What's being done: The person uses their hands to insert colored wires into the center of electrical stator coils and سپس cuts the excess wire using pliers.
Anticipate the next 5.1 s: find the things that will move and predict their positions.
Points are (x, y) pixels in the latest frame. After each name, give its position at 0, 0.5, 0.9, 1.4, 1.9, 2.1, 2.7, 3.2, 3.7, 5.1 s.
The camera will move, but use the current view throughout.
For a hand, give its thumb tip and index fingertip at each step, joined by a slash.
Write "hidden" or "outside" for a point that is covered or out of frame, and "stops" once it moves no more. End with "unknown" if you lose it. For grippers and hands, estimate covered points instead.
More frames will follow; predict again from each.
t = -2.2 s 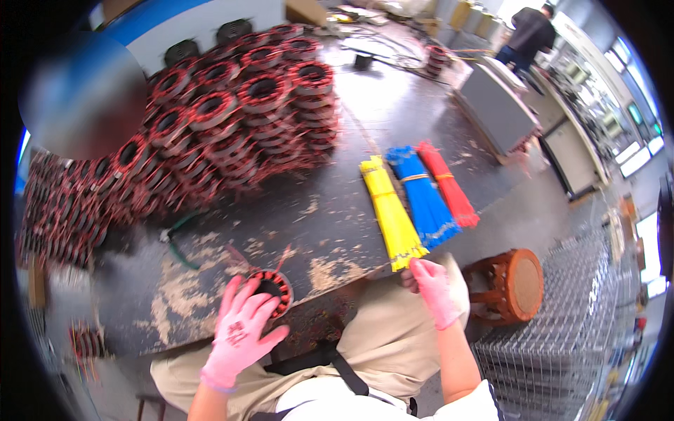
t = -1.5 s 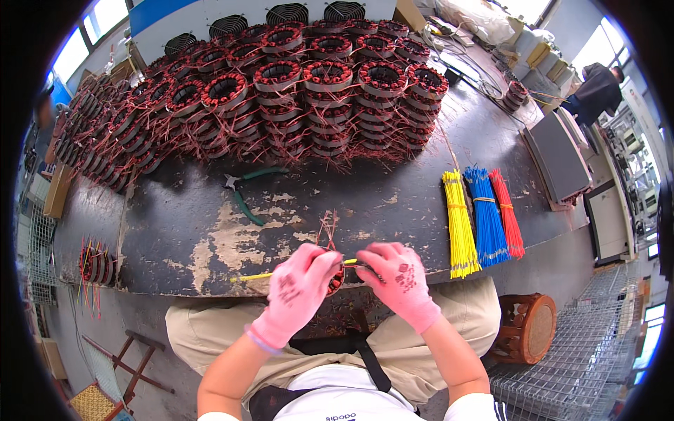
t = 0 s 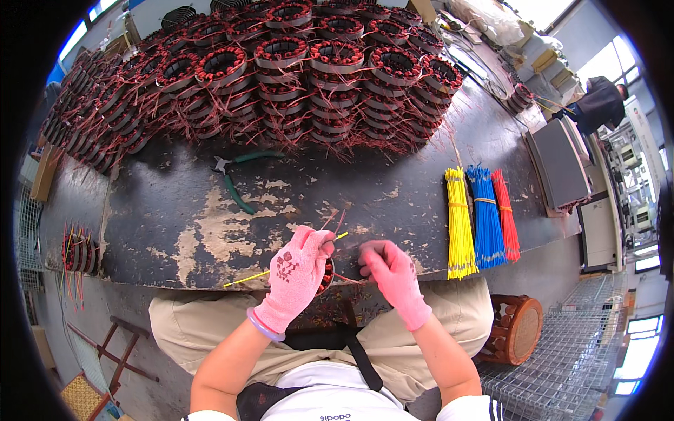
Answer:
left hand: (320, 249)/(329, 235) (322, 250)/(330, 236) (327, 251)/(330, 234) (331, 260)/(337, 247) (336, 261)/(340, 249) (341, 264)/(342, 251) (342, 267)/(344, 258) stops
right hand: (362, 255)/(359, 253) (352, 269)/(350, 258) (347, 256)/(343, 251) (359, 260)/(360, 252) (359, 258)/(355, 249) (359, 256)/(355, 249) (358, 266)/(359, 243) (361, 273)/(357, 258) (358, 274)/(354, 256) (356, 264)/(357, 262)

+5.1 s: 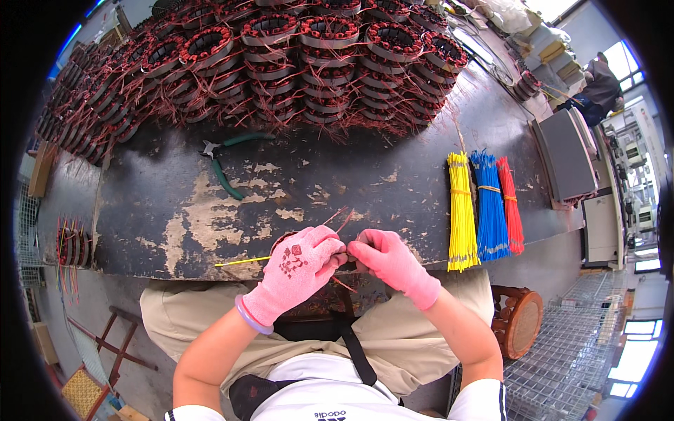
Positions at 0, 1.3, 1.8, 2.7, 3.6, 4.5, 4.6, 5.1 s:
blue wire: hidden hidden hidden hidden hidden (265, 284) (255, 269) (276, 260)
left hand: (335, 260)/(339, 250) (329, 262)/(331, 252) (329, 263)/(333, 251) (334, 263)/(333, 253) (298, 242)/(306, 226) (325, 295)/(345, 288) (303, 272)/(315, 256) (315, 242)/(316, 228)
right hand: (350, 253)/(352, 250) (352, 265)/(356, 248) (353, 264)/(354, 247) (353, 266)/(342, 250) (494, 256)/(495, 274) (374, 298)/(373, 287) (353, 251)/(354, 238) (328, 245)/(327, 239)

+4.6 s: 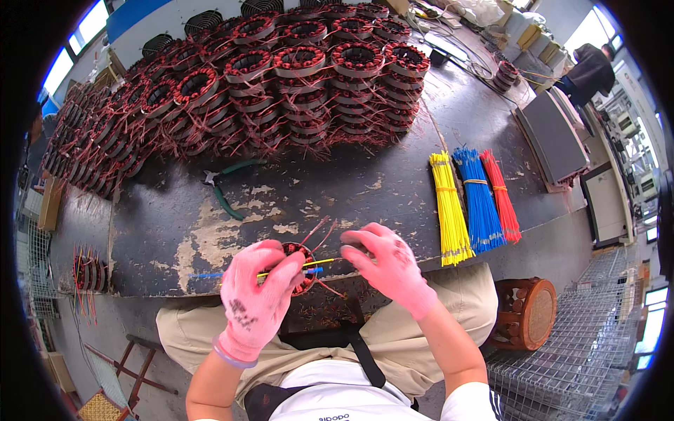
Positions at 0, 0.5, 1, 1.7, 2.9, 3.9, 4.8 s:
blue wire: (256, 274) (279, 270) (271, 263) (286, 266) stops
left hand: (300, 275)/(306, 258) (312, 251)/(312, 238) (325, 265)/(324, 253) (334, 266)/(332, 256) stops
right hand: (345, 255)/(346, 243) (326, 253)/(325, 248) (343, 260)/(342, 252) (343, 253)/(341, 246) (351, 269)/(343, 255) (353, 268)/(345, 262) (351, 264)/(357, 249)

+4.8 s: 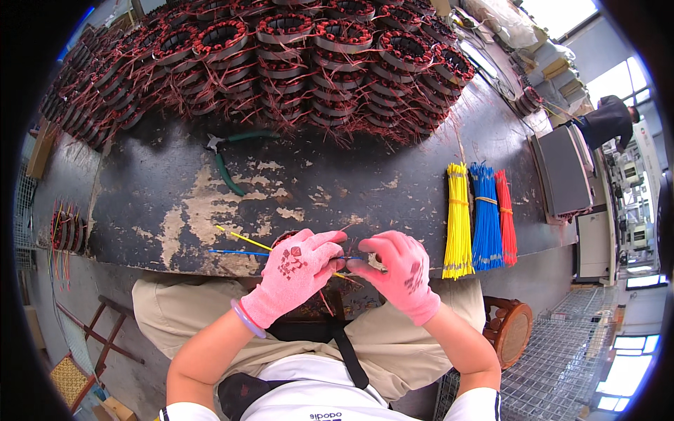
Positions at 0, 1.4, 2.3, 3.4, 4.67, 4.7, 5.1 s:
right hand: (352, 261)/(361, 247) (349, 262)/(349, 258) (356, 276)/(349, 270) (384, 279)/(396, 280) (347, 265)/(351, 255) (349, 264)/(354, 254) (351, 269)/(341, 254)

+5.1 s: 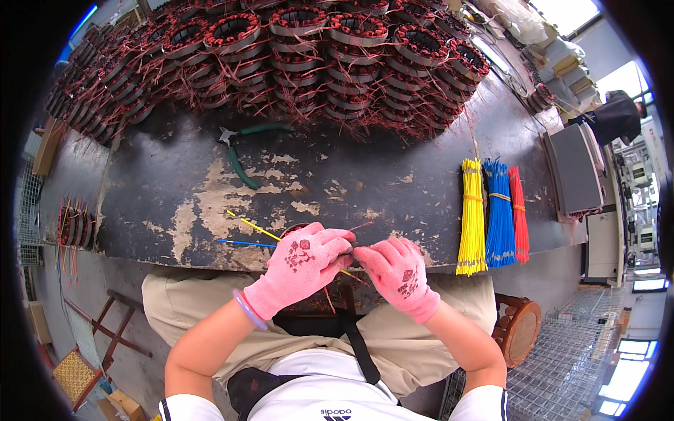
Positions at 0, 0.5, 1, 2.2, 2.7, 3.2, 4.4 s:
red wire: hidden hidden hidden (543, 263) (326, 272) (297, 270) (279, 247)
left hand: (345, 261)/(346, 250) (320, 243)/(333, 226) (319, 238)/(331, 220) (314, 241)/(323, 215) (381, 288)/(406, 276) (351, 285)/(360, 273) (327, 247)/(333, 236)
right hand: (366, 265)/(356, 249) (364, 262)/(347, 249) (346, 286)/(338, 270) (548, 293)/(540, 299) (417, 308)/(435, 288) (380, 292)/(381, 276) (355, 247)/(354, 236)

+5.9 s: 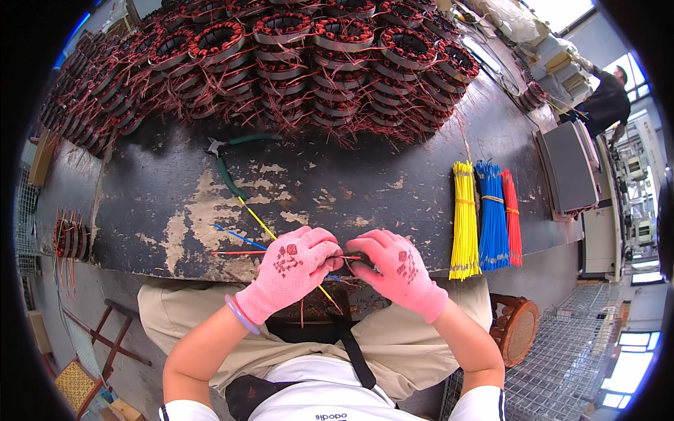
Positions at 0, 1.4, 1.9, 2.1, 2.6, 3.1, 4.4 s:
yellow wire: (286, 249) (286, 249) (286, 249) (286, 249) (286, 249) (286, 249) (269, 251)
blue wire: (277, 253) (277, 253) (277, 253) (277, 253) (277, 253) (277, 253) (261, 253)
red wire: (282, 253) (279, 252) (281, 254) (282, 252) (260, 254) (262, 254) (247, 254)
left hand: (334, 263)/(334, 256) (332, 264)/(337, 257) (333, 265)/(337, 259) (333, 265)/(337, 257) (312, 263)/(314, 256) (311, 263)/(315, 257) (273, 268)/(284, 229)
right hand: (353, 265)/(351, 250) (349, 261)/(355, 253) (354, 266)/(353, 261) (350, 264)/(351, 257) (361, 280)/(367, 269) (332, 261)/(328, 268) (343, 259)/(316, 247)

